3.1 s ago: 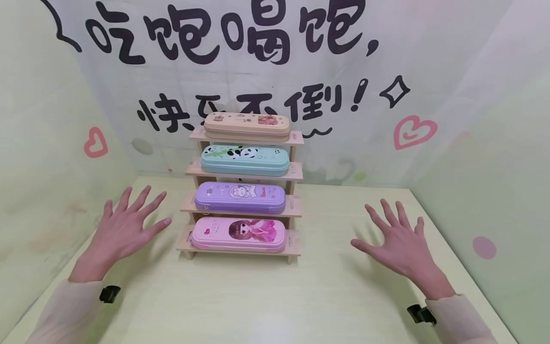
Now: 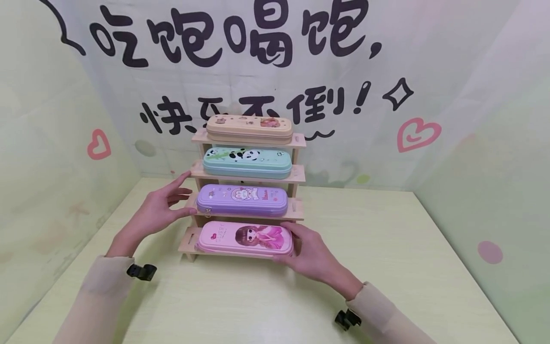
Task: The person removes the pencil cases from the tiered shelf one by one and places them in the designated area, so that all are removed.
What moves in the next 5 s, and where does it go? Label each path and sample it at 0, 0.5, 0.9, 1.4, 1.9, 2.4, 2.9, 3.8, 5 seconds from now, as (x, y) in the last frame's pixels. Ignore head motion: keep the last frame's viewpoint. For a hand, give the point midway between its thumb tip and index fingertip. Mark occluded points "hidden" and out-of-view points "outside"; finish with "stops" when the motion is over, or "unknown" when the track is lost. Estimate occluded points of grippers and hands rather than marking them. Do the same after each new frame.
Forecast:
pink pencil case with girl picture: (246, 238) (248, 239) (249, 240) (258, 245) (278, 249) (308, 252) (340, 246) (364, 228) (355, 208)
right hand: (275, 244) (279, 244) (279, 245) (289, 248) (309, 253) (341, 255) (374, 248) (398, 230) (383, 210)

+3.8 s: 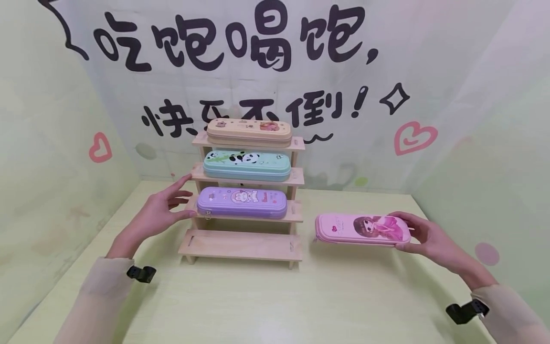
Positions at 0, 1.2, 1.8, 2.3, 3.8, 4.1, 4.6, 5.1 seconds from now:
pink pencil case with girl picture: (362, 229) (353, 210) (350, 207) stops
right hand: (395, 231) (381, 212) (377, 208) (373, 207) (377, 208) (378, 207) (382, 206) (370, 210)

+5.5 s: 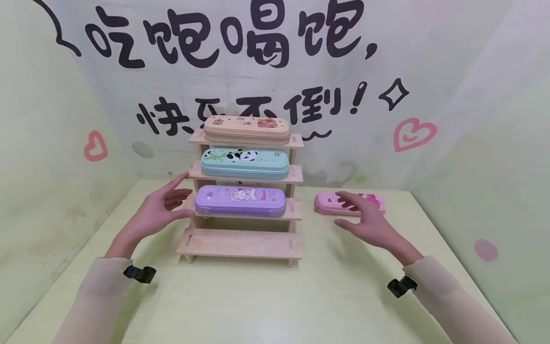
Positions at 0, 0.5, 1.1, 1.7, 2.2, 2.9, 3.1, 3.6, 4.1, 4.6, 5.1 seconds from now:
purple pencil case with bunny picture: (240, 200) (240, 200) (240, 200) (241, 199) (240, 200) (242, 203) (242, 204) (245, 205) (246, 205) (247, 207) (248, 211)
right hand: (337, 209) (298, 209) (279, 202) (273, 199) (271, 199) (275, 203) (273, 203) (277, 205) (276, 206) (277, 207) (279, 209)

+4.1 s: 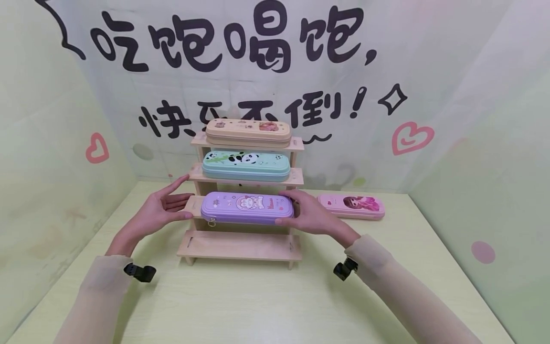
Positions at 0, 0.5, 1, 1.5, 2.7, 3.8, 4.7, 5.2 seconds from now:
purple pencil case with bunny picture: (247, 207) (248, 209) (249, 213) (252, 216) (280, 231) (349, 238) (365, 232) (360, 229)
right hand: (277, 208) (278, 209) (280, 211) (284, 217) (315, 230) (387, 241) (396, 234) (390, 230)

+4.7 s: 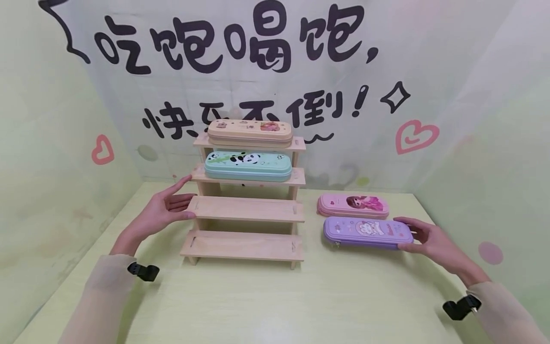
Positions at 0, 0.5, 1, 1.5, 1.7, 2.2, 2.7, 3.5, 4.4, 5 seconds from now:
purple pencil case with bunny picture: (368, 232) (361, 230) (357, 229) (354, 226) (354, 226) (354, 227) (355, 226) (356, 225) (348, 227) (348, 227)
right hand: (400, 234) (394, 230) (392, 227) (389, 227) (388, 227) (388, 226) (389, 226) (390, 226) (394, 223) (383, 218)

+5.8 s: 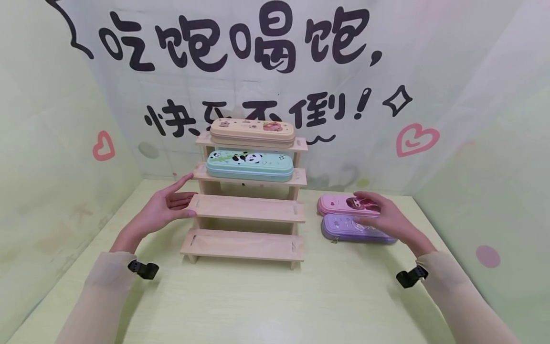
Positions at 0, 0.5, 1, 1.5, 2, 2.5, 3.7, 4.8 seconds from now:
right hand: (356, 207) (339, 195) (315, 184) (296, 171) (288, 168) stops

